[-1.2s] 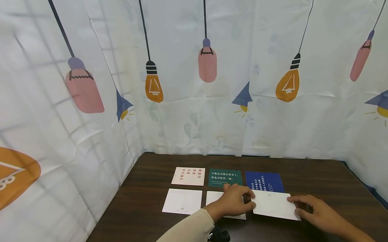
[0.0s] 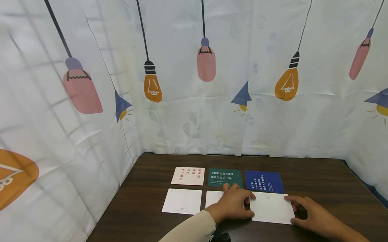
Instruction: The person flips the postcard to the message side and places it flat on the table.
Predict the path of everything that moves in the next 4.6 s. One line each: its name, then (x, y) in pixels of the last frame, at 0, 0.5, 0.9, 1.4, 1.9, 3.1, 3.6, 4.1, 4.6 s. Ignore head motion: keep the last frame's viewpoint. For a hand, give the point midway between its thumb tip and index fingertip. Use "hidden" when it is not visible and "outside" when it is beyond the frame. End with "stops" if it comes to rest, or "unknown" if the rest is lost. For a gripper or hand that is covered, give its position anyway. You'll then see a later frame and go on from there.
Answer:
left hand: (251, 210) (251, 210) (249, 208) (241, 203) (231, 199) (212, 191) (202, 189) (194, 185) (187, 184)
right hand: (284, 214) (283, 214) (283, 212) (275, 206) (266, 200) (247, 191) (238, 188) (230, 186) (224, 184)

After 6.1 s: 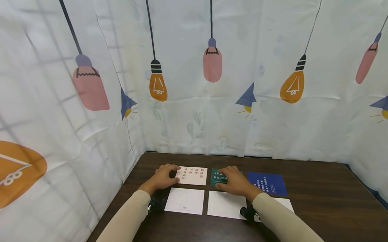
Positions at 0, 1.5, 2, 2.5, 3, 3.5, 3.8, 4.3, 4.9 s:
right hand: (211, 181) (200, 177) (200, 179) (200, 178) (200, 172) stops

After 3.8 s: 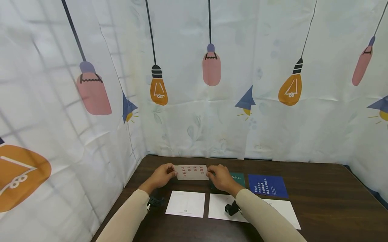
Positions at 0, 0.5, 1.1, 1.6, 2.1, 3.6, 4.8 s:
left hand: (169, 175) (170, 175) (169, 175) (171, 178) (171, 181) (172, 180) (192, 181)
right hand: (200, 175) (200, 175) (199, 176) (197, 180) (197, 181) (199, 181) (213, 182)

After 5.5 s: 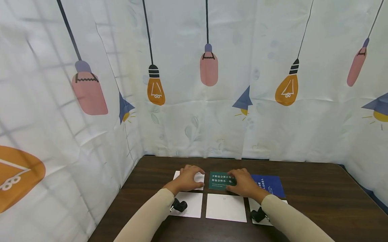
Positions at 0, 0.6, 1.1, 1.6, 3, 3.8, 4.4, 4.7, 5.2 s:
left hand: (198, 181) (203, 181) (205, 181) (206, 181) (206, 178) stops
right hand: (222, 183) (230, 183) (235, 183) (236, 183) (236, 181) (237, 178) (238, 180) (237, 180) (234, 180)

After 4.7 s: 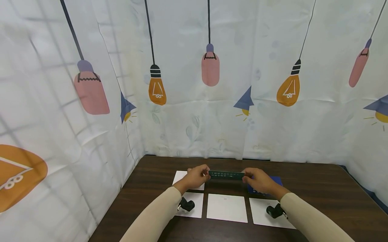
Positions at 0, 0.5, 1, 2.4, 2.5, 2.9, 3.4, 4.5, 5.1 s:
green postcard with white lettering: (226, 175) (226, 178) (226, 179) (226, 181) stops
left hand: (204, 177) (205, 178) (207, 181) (207, 184) (207, 184) (207, 184) (212, 183) (227, 186) (234, 188)
right hand: (238, 181) (235, 181) (235, 183) (235, 185) (234, 185) (235, 185) (238, 184) (254, 184) (261, 185)

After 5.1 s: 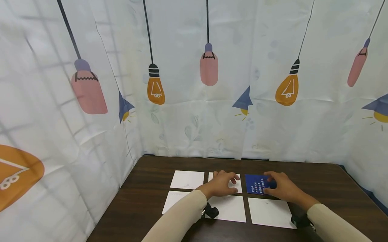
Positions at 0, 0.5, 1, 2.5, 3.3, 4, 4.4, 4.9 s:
left hand: (233, 188) (236, 187) (240, 186) (240, 186) (242, 183) stops
right hand: (260, 185) (264, 186) (269, 186) (276, 189) (277, 186) (279, 182) stops

